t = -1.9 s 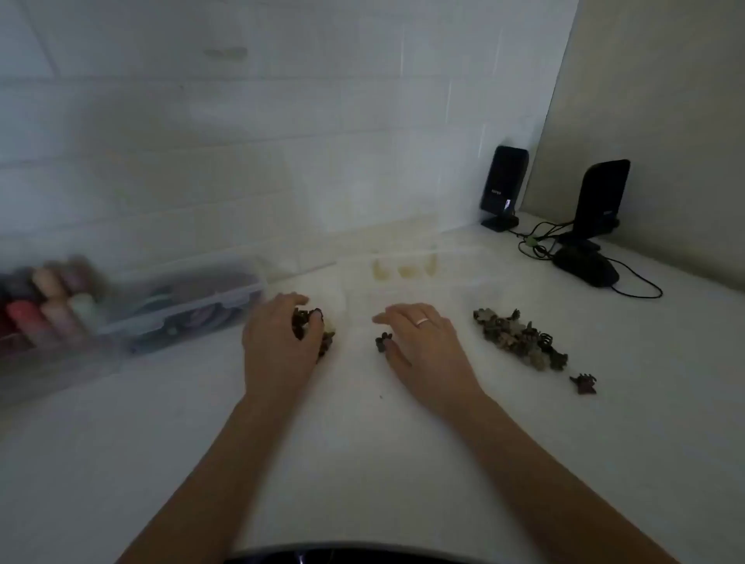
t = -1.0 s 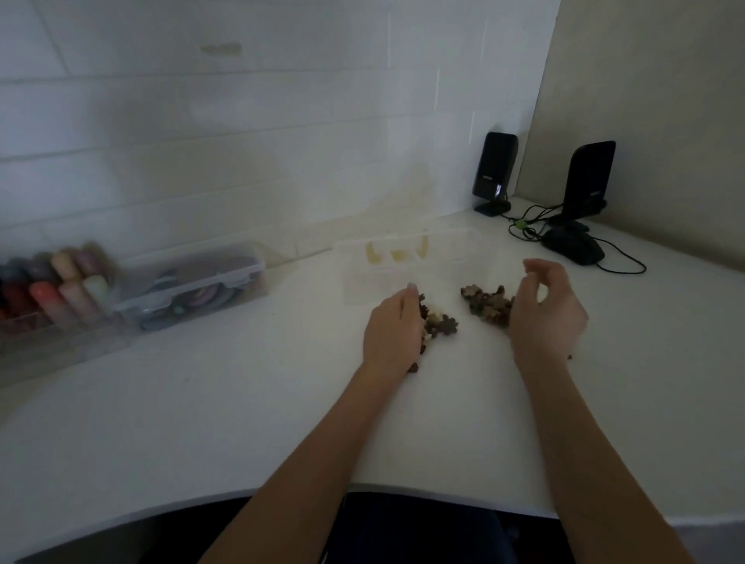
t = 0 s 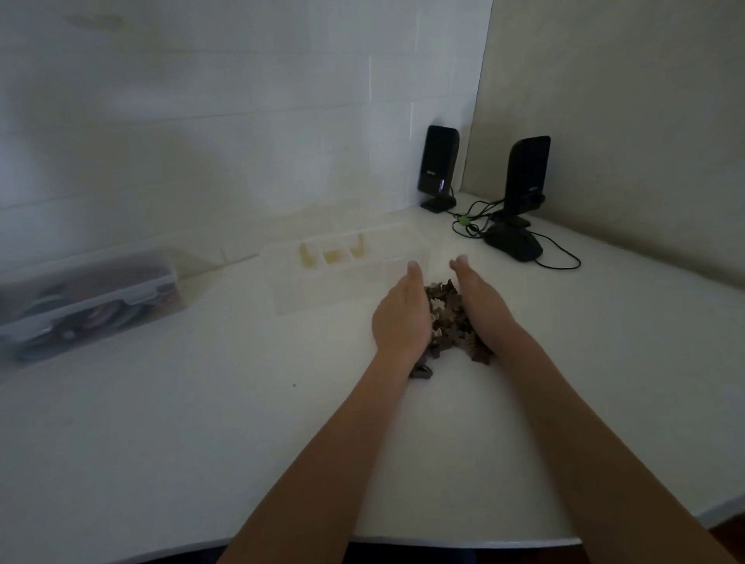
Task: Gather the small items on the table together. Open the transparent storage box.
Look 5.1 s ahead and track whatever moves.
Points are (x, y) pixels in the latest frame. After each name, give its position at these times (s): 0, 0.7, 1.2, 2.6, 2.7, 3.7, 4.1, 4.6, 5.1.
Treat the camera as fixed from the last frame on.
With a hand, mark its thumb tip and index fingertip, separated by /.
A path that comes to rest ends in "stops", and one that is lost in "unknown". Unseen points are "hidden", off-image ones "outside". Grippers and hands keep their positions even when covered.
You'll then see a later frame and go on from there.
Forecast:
transparent storage box with yellow handle: (346, 269) (346, 269) (346, 269) (336, 299) (339, 298) (326, 287) (328, 261) (335, 271) (336, 273)
pile of small hair clips: (449, 323) (459, 372) (444, 372) (399, 379) stops
pale yellow hair clip: hidden hidden hidden hidden hidden (322, 318) (243, 329) stops
left hand: (408, 263)/(423, 274) (415, 290)/(435, 293) (267, 292)/(292, 293) (236, 277)/(256, 294) (235, 278)/(256, 294) (230, 272)/(244, 276) (230, 269)/(250, 268) (236, 268)/(249, 261) (239, 272)/(254, 268)
right hand: (461, 254)/(448, 260) (483, 295)/(450, 302) (478, 294)/(455, 289) (422, 313)/(404, 304) (404, 330)/(394, 310) (334, 317)/(333, 310) (242, 304)/(241, 291) (426, 319)/(411, 312) (421, 328)/(394, 315)

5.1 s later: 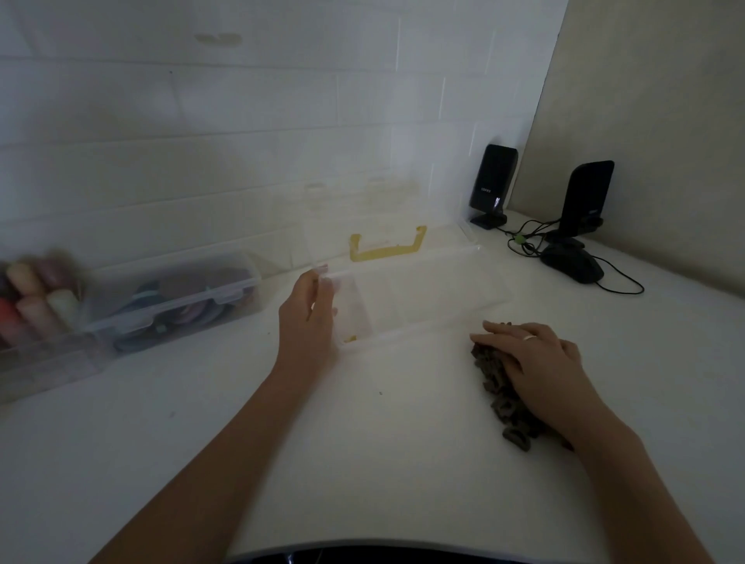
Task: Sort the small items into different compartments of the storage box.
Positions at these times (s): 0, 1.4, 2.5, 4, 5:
dark brown square hair clip: hidden (501, 348) (354, 336) stops
dark brown square hair clip: hidden hidden hidden (465, 387) (417, 308)
left hand: (326, 279)/(336, 275) (328, 276)/(337, 276) (327, 279)/(337, 280) (327, 281)/(338, 287) (336, 279)/(347, 286)
right hand: (501, 345)/(470, 330) (499, 354)/(494, 336) (380, 317)/(368, 303) (456, 315)/(442, 313) (413, 314)/(409, 296)

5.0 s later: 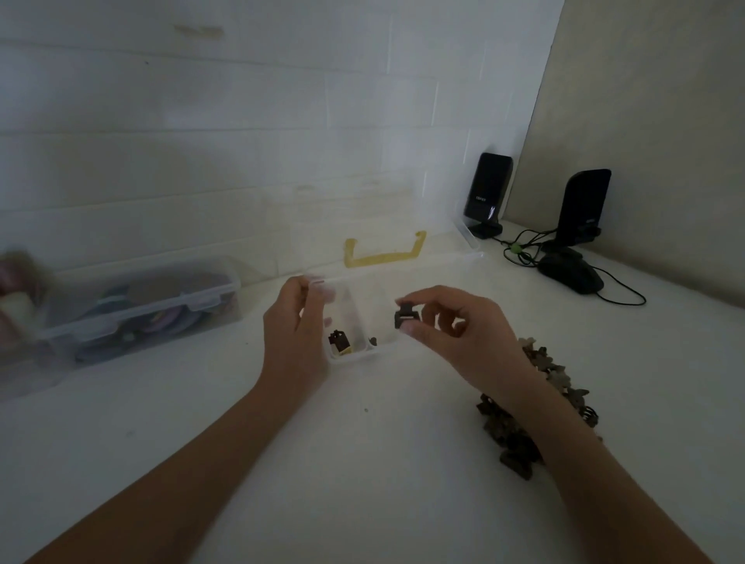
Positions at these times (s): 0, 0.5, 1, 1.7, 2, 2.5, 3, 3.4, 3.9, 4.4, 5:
transparent storage box with yellow handle: (402, 285) (394, 281) (398, 297) (396, 291) (403, 285) (419, 281) (396, 296) (400, 295) (410, 286) (404, 288) (403, 295)
dark brown square hair clip: (406, 315) (341, 337) (341, 337) (341, 337) (341, 337) (341, 337) (341, 337) (341, 337) (341, 337) hidden hidden
brown square hair clip: hidden hidden hidden (409, 346) (398, 332) (349, 357) stops
brown claw hair clip: hidden hidden hidden (401, 379) (401, 379) (401, 379) (407, 380) (401, 355) (398, 323) (333, 340) (333, 340)
left hand: (320, 285)/(332, 292) (320, 285)/(330, 293) (320, 286)/(330, 295) (323, 285)/(334, 293) (334, 285)/(343, 292) (336, 289)/(346, 287) (320, 286)/(330, 293) (324, 283)/(335, 293) (331, 286)/(341, 292) (326, 285)/(336, 294) (323, 285)/(335, 292)
right hand: (402, 322)/(398, 302) (377, 305)/(371, 273) (470, 415)/(451, 376) (415, 353)/(405, 328) (397, 347)/(397, 321) (380, 343)/(376, 330) (402, 386)/(390, 373) (397, 368)/(403, 360) (396, 325)/(388, 304) (397, 332)/(406, 322) (534, 291)/(517, 303)

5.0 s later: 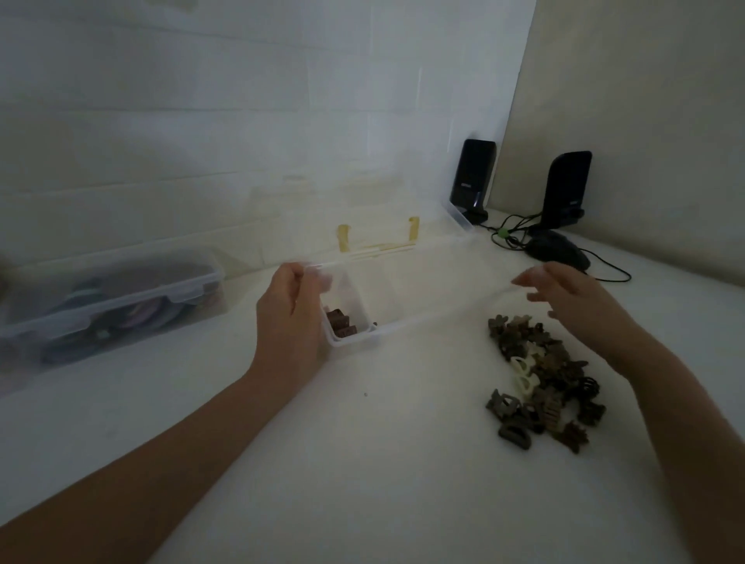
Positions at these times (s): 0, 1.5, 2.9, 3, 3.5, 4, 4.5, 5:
transparent storage box with yellow handle: (398, 276) (377, 270) (379, 255) (381, 256) (379, 262) (376, 260) (381, 262) (394, 260)
pile of small hair clips: (545, 378) (470, 378) (469, 402) stops
small reddish-brown hair clip: hidden hidden (397, 282) (395, 290) (379, 311) (379, 311) hidden hidden
small taupe hair clip: hidden hidden (415, 331) (415, 331) (415, 331) (415, 329) (386, 323) (356, 319)
left hand: (314, 268)/(327, 276) (290, 268)/(305, 273) (294, 255)/(304, 252) (295, 258)/(307, 255) (298, 259)/(307, 262) (292, 255)/(307, 256) (301, 259)/(313, 263) (308, 263)/(322, 266)
right hand: (530, 266)/(513, 281) (472, 316)/(469, 303) (412, 276)/(398, 273) (413, 285)/(396, 286) (471, 287)/(451, 303) (411, 329)/(395, 317) (393, 322)/(390, 318) (400, 307)/(377, 303)

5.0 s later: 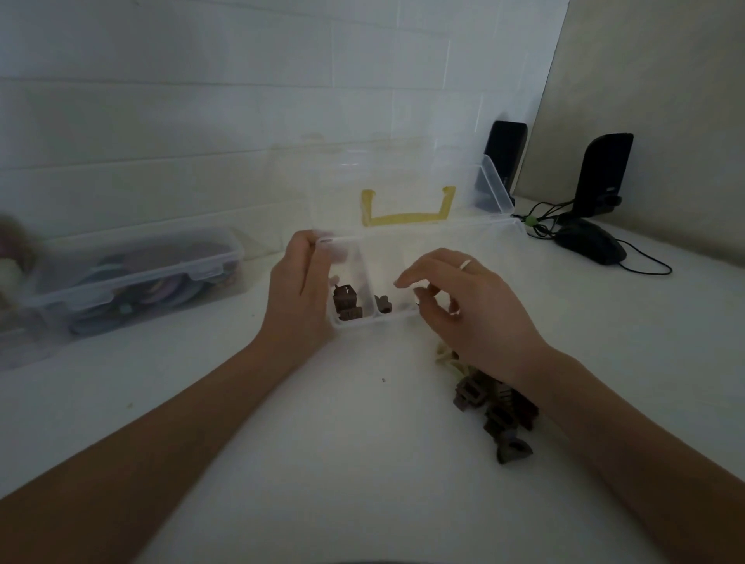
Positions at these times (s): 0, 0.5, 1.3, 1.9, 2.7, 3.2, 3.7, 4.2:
transparent storage box with yellow handle: (417, 242) (401, 244) (397, 245) (408, 242) (420, 242) (406, 247) (403, 241) (411, 242)
grey-brown flower hair clip: hidden hidden (445, 333) (417, 298) (397, 301) (389, 303) stops
beige flower hair clip: hidden hidden hidden (423, 342) (423, 342) (422, 343) (414, 286) (415, 284)
left hand: (328, 242)/(342, 246) (312, 238)/(325, 244) (305, 238)/(318, 246) (321, 238)/(329, 242) (331, 242)/(342, 244) (324, 243)/(336, 253) (321, 241)/(335, 250) (325, 239)/(339, 246)
right hand: (422, 291)/(399, 286) (480, 281)/(446, 291) (456, 329)/(424, 326) (420, 294)/(410, 284) (411, 285)/(400, 283) (419, 332)/(417, 322) (423, 295)/(407, 259) (424, 273)/(400, 265)

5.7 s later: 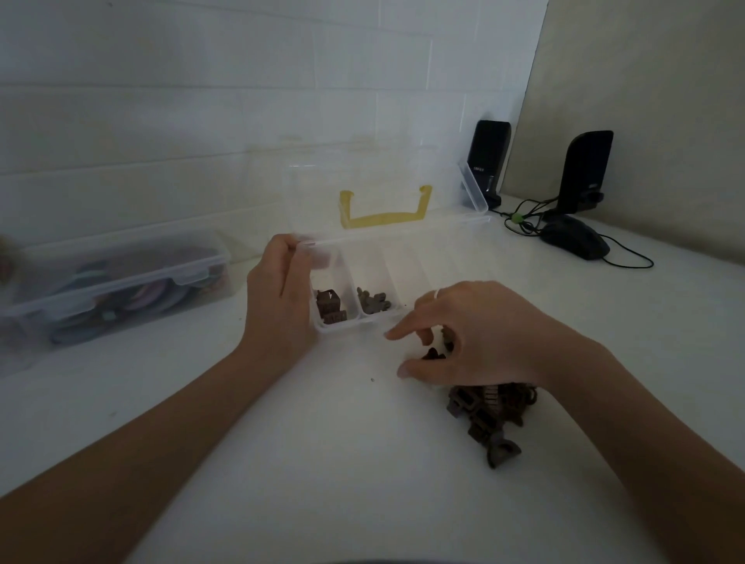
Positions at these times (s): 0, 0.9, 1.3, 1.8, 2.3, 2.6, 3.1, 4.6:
transparent storage box with yellow handle: (396, 247) (401, 243) (405, 244) (404, 245) (395, 250) (391, 250) (392, 249) (412, 246)
cream hair clip: hidden (430, 267) (447, 258) (443, 260) hidden hidden hidden hidden
dark brown flower hair clip: (433, 355) (433, 355) (433, 355) (433, 355) (433, 355) (433, 355) (414, 322) (369, 297)
right hand: (392, 365)/(378, 333) (428, 276)/(420, 251) (444, 262)/(436, 240) (444, 266)/(431, 240) (436, 319)/(407, 330) (419, 347)/(396, 336) (412, 312)/(420, 316) (404, 299)/(414, 301)

